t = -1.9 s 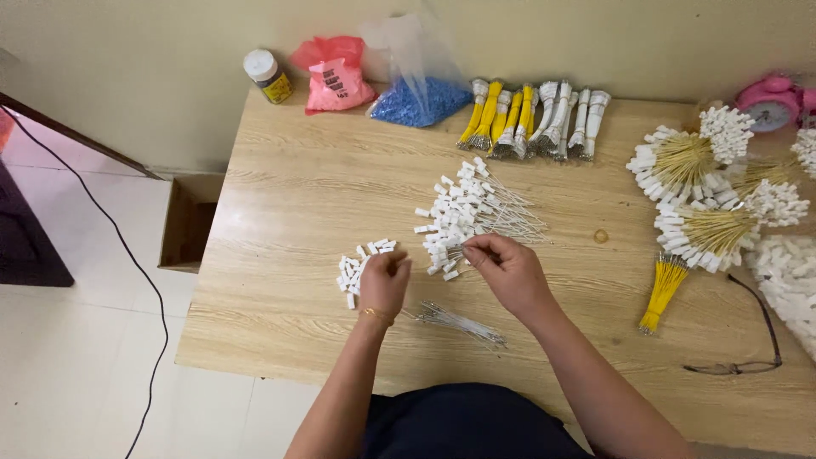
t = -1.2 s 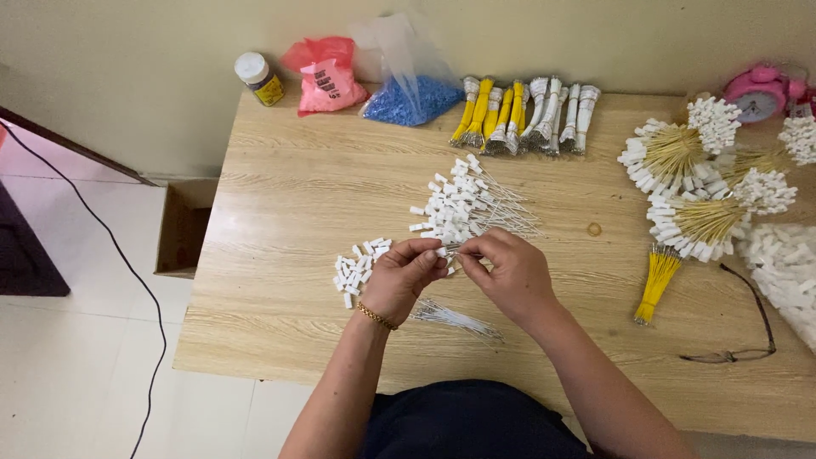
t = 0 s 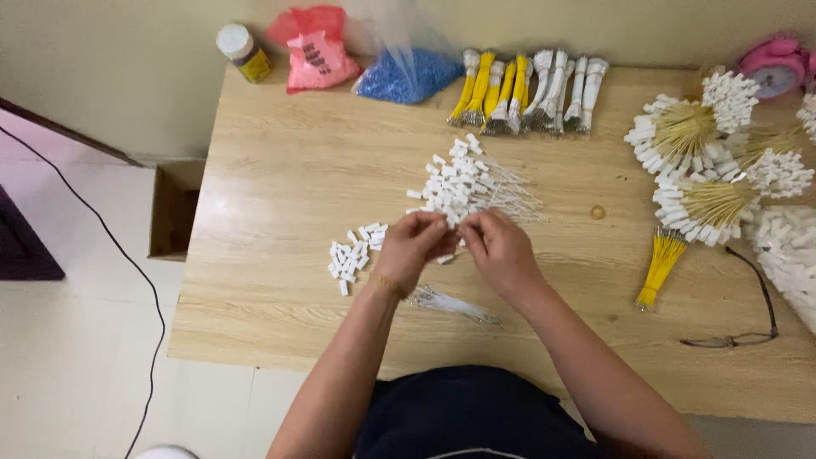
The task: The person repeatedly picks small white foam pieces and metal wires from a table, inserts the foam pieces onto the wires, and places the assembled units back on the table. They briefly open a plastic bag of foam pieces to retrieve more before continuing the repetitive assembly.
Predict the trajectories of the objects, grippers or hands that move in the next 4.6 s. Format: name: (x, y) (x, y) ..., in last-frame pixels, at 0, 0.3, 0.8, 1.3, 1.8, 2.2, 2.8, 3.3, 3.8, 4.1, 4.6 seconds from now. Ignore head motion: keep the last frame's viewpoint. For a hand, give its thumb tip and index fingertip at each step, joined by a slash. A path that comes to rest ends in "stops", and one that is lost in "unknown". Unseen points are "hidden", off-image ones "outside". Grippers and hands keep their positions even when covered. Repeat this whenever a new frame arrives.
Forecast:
bunch of white wires: (451, 303) (451, 303) (436, 291) (442, 280) (429, 295) (456, 250) (464, 217) (475, 250) (469, 254) (450, 251) (459, 237)
small white foam piece: hidden hidden hidden hidden hidden hidden (421, 227) (450, 231) (438, 215) (434, 221) (438, 222)
left hand: (446, 222)/(444, 218) (448, 212)/(444, 199) (392, 268)/(392, 258) (409, 294)/(414, 285) (434, 251)/(454, 243) (378, 252)/(380, 246) (423, 234)/(427, 221) (444, 229)/(447, 230) (428, 219)/(433, 215) (418, 215)/(426, 206) (424, 220)/(431, 211)
right hand: (463, 229)/(463, 227) (445, 296)/(454, 274) (446, 303)/(454, 294) (457, 282)/(454, 278) (451, 290)/(448, 286) (469, 259)/(466, 258) (463, 229)/(467, 247) (464, 233)/(467, 241) (465, 229)/(468, 234) (460, 231)/(463, 238) (463, 231)/(466, 241)

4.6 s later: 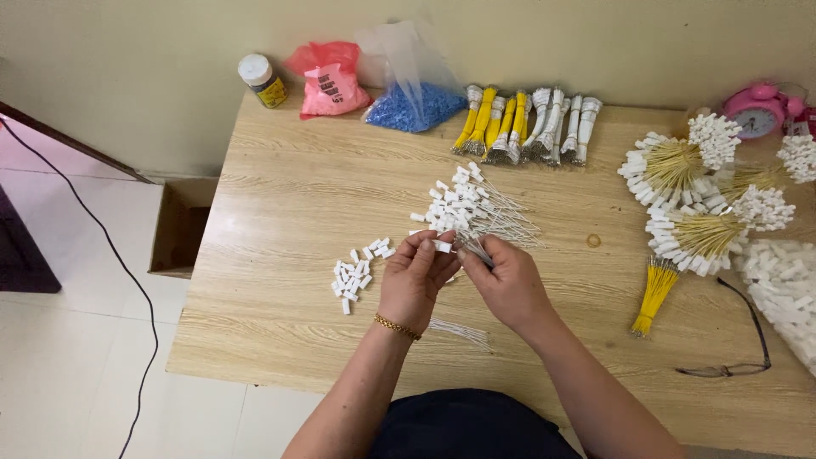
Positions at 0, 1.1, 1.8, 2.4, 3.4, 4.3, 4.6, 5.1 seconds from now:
bunch of white wires: (479, 251) (544, 219) (497, 240) (493, 255) (477, 253) (495, 235) (510, 222) (484, 241)
small white foam piece: (442, 246) (422, 254) hidden hidden hidden hidden hidden hidden
small white foam piece: hidden hidden (425, 239) (442, 240) (447, 247) (439, 249) hidden hidden
left hand: (429, 244)/(435, 235) (428, 258)/(429, 245) (431, 247)/(428, 229) (438, 245)/(439, 228) (439, 248)/(437, 240) (449, 253)/(441, 242) (389, 245)/(380, 236) (409, 233)/(404, 223)
right hand: (466, 256)/(469, 265) (536, 224)/(527, 224) (477, 249)/(479, 248) (469, 262)/(472, 260) (466, 257)/(466, 255) (486, 233)/(484, 239) (502, 224)/(502, 239) (474, 249)/(476, 256)

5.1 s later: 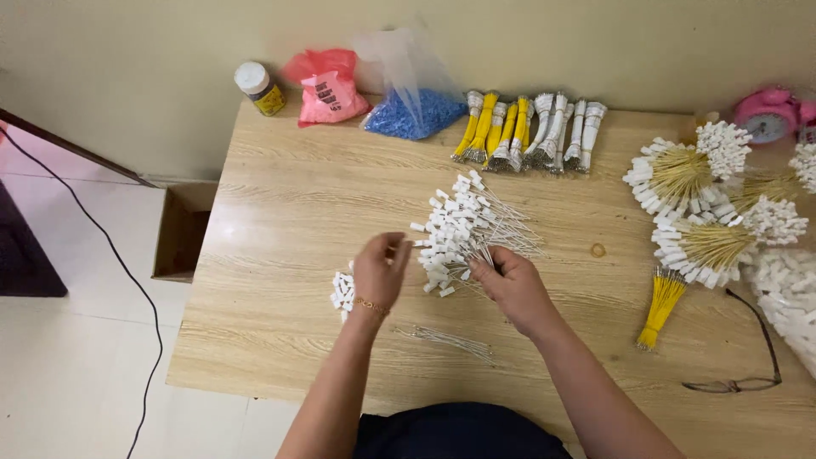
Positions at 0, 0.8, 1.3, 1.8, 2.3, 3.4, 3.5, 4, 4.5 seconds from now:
bunch of white wires: (485, 255) (484, 268) (485, 267) (482, 269) (478, 266) (524, 234) (515, 240) (487, 256) (493, 257)
small white foam piece: hidden hidden hidden hidden hidden hidden hidden (433, 252) (462, 266)
left hand: (409, 245)/(404, 236) (449, 266)/(454, 266) (447, 265)/(451, 263) (433, 254)/(437, 249) (438, 258)/(439, 257) (408, 263)/(402, 246) (386, 267)/(383, 253) (433, 257)/(432, 248) (453, 265)/(456, 263)
right hand: (475, 263)/(477, 270) (464, 273)/(470, 277) (463, 271)/(468, 271) (461, 270)/(463, 275) (463, 274)/(470, 274) (519, 240)/(510, 231) (509, 246)/(505, 237) (474, 266)/(475, 265) (479, 264)/(477, 264)

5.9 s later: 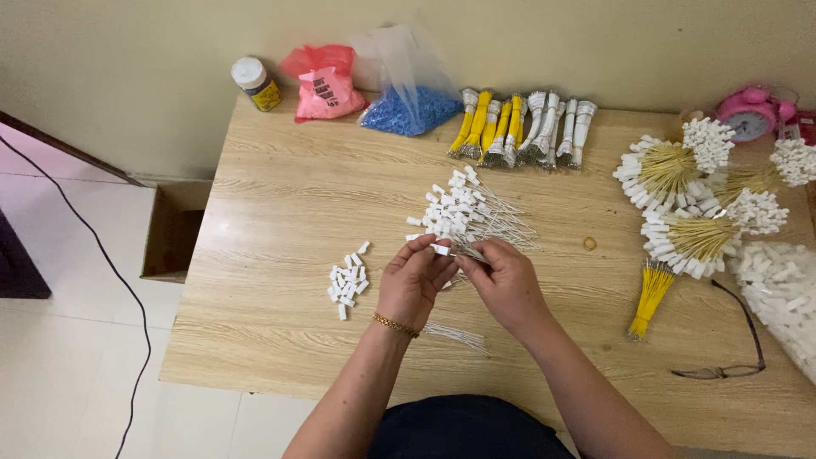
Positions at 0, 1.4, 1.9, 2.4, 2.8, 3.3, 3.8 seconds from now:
bunch of white wires: (472, 251) (493, 236) (480, 247) (479, 250) (480, 253) (491, 251) (488, 250)
small white foam piece: hidden hidden (449, 245) (457, 257) (460, 259) (449, 250) (451, 251)
left hand: (432, 251)/(432, 238) (375, 250)/(368, 241) (442, 247)/(445, 238) (452, 255)/(453, 254) (456, 256)/(456, 257) (447, 256)/(451, 241) (442, 255)/(446, 245)
right hand: (459, 257)/(464, 254) (490, 239)/(488, 250) (473, 252)/(472, 261) (474, 255)/(468, 257) (468, 259)/(469, 257) (471, 251)/(473, 256) (474, 255)/(495, 271)

